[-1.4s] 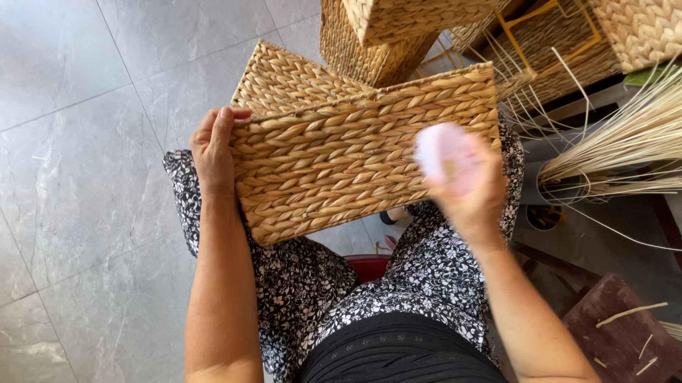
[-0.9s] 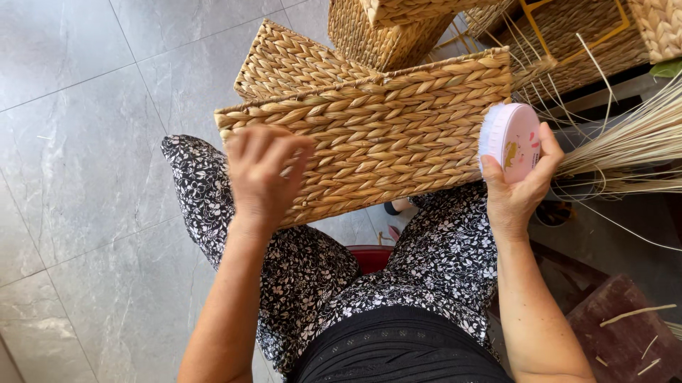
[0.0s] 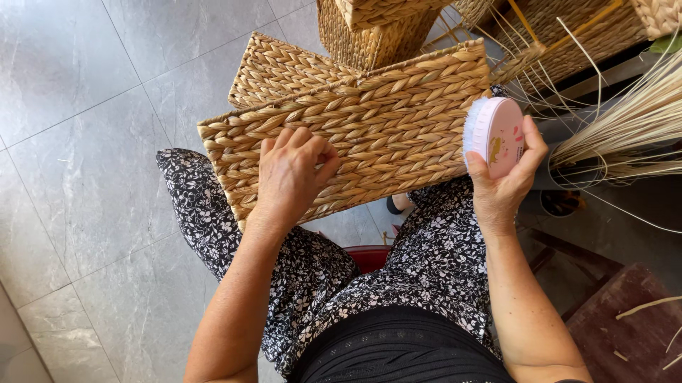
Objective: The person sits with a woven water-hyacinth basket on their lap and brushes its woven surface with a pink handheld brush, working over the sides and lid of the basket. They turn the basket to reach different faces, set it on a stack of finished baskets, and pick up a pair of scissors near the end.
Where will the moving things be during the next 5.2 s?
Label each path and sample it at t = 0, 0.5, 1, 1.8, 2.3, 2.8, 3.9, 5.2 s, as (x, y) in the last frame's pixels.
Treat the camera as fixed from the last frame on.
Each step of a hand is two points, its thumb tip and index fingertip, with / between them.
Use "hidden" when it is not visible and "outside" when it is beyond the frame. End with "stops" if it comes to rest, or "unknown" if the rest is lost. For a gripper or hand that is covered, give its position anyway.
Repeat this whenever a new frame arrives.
woven water-hyacinth basket: (350, 130) (348, 129) (348, 128) (301, 129) (308, 122) hidden (329, 138) (357, 134)
pink oval brush: (496, 137) (496, 137) (495, 134) (430, 131) stops
yellow-handled scissors: (562, 202) (562, 202) (562, 202) (562, 202) (562, 202) (562, 202) (605, 274) (428, 209)
left hand: (337, 161)/(326, 160) (336, 157)/(326, 159) (336, 163)/(324, 157) (283, 165)/(276, 162) (265, 154)/(262, 152) unknown
right hand: (468, 154)/(526, 125) (469, 155)/(527, 124) (466, 152)/(522, 120) (445, 170)/(494, 132) (592, 280)/(605, 277) (563, 262)/(571, 257) (638, 288)/(636, 288) (427, 225)/(428, 181)

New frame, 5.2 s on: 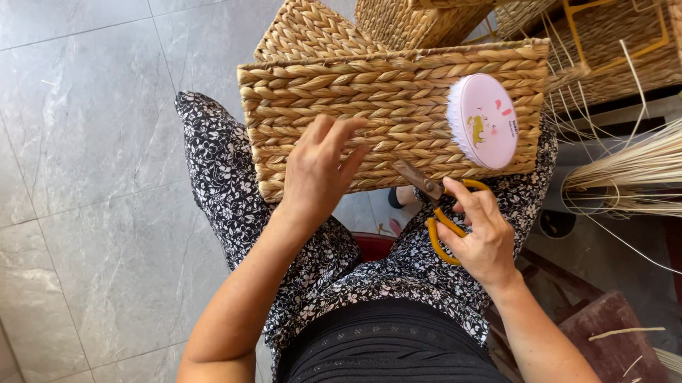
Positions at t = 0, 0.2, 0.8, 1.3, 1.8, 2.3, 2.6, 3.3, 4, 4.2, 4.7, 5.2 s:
woven water-hyacinth basket: (392, 117) (389, 115) (386, 113) (379, 118) (370, 117) (371, 117) (369, 116) (357, 119) (370, 116) (367, 117) (356, 116) (380, 116)
yellow-handled scissors: (442, 207) (445, 194) (431, 190) (563, 238) (533, 241) (522, 240) (536, 240) (551, 266) (544, 239) (544, 239) (542, 234) hidden
left hand: (370, 147)/(362, 125) (374, 134)/(367, 126) (359, 116)/(352, 118) (306, 114)/(317, 96) (385, 125)/(381, 122) (385, 127)/(380, 123) (373, 128)/(383, 117) (309, 130)/(321, 125) (287, 144)/(295, 137) (289, 146)/(298, 139) (276, 144)/(285, 138) (273, 151)/(277, 138)
right hand: (435, 224)/(448, 180) (434, 210)/(448, 165) (425, 203)/(433, 163) (548, 239)/(572, 224) (516, 241)/(542, 226) (507, 240)/(535, 220) (523, 240)/(549, 224) (544, 253)/(557, 250) (534, 225)/(533, 228) (528, 227)/(544, 220) (538, 217)/(543, 219) (543, 211)/(545, 204)

